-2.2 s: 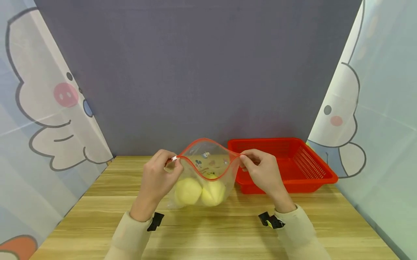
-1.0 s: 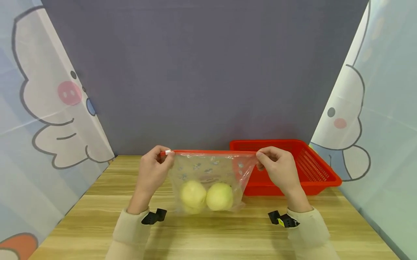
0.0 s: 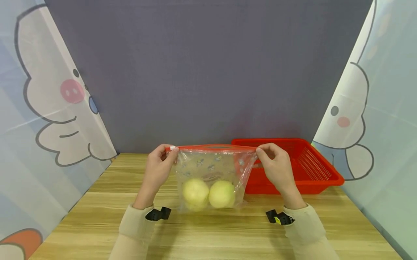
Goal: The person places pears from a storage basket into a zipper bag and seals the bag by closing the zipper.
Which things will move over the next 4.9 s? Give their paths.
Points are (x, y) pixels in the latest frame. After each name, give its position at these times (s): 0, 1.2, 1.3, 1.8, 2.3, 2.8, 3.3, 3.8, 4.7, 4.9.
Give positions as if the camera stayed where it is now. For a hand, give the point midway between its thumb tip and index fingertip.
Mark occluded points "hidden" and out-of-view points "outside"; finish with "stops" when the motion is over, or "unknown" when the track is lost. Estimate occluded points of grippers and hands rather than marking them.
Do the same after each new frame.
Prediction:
right hand: (257, 151) (256, 152) (255, 151) (225, 157) (188, 156) (173, 152) (176, 152) stops

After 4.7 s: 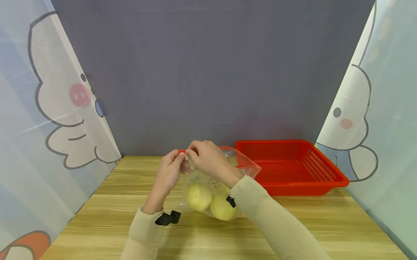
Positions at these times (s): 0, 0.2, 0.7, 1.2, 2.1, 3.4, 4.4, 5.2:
right hand: (184, 154) (186, 154) (190, 153) (194, 152) (201, 152) (208, 151) (212, 150) (216, 150)

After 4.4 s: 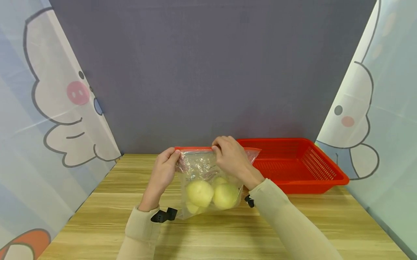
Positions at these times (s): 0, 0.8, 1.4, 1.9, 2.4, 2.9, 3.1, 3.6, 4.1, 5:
right hand: (211, 149) (215, 149) (217, 149) (220, 149) (222, 149) (225, 150) (226, 150) (228, 152) (231, 152) (235, 153)

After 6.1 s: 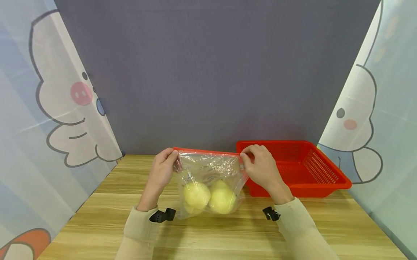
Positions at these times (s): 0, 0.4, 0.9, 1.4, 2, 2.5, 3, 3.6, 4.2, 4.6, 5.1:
left hand: (176, 157) (176, 157) (177, 157) (175, 156) (175, 156) (175, 156) (175, 156) (175, 156) (174, 156) (174, 157) (173, 148)
right hand: (242, 158) (244, 158) (247, 160) (247, 159) (250, 158) (252, 158) (254, 158) (257, 158) (254, 156) (247, 163) (244, 153)

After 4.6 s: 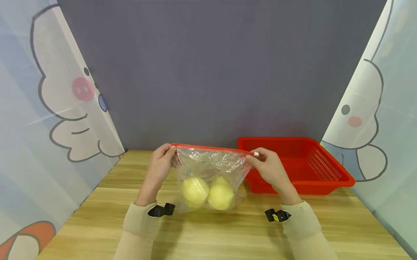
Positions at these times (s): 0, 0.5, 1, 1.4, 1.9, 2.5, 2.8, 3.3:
clear zipper bag of pears: (210, 178) (209, 172) (208, 149) (208, 158) (207, 172) (207, 178) (207, 180) (212, 173)
left hand: (173, 153) (173, 144) (176, 128) (174, 143) (177, 169) (187, 205) (188, 209) (196, 198)
right hand: (246, 160) (244, 150) (240, 131) (240, 146) (231, 171) (226, 206) (226, 211) (229, 202)

